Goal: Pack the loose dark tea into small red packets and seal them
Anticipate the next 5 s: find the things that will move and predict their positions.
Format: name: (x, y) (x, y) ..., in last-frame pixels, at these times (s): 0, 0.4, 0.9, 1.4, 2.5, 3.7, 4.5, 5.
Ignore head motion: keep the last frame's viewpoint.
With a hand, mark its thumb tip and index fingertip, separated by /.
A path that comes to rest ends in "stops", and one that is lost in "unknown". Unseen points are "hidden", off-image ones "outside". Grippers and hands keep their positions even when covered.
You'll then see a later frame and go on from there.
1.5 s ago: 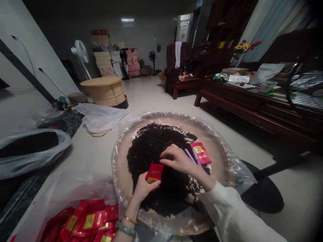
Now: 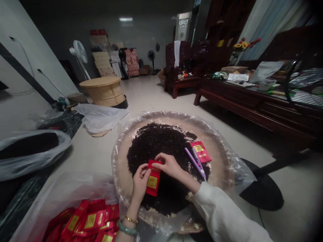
red tea packet with gold label: (153, 179) (152, 179) (155, 184) (150, 180) (152, 184) stops
purple heat sealer: (196, 163) (196, 163) (196, 163) hidden (156, 168) (157, 169) (156, 170) (156, 167)
left hand: (150, 169)/(149, 166) (150, 169)/(150, 169) (152, 172)/(150, 164) (157, 176)/(156, 169) (161, 181)/(159, 176) (147, 166)/(159, 170) (147, 166)/(156, 167) (145, 167)/(159, 175)
right hand: (151, 164)/(153, 162) (153, 168)/(157, 169) (151, 169)/(153, 173) (178, 153)/(181, 146) (160, 171)/(155, 170) (162, 173)/(157, 171) (160, 175)/(155, 172) (159, 171)/(156, 166)

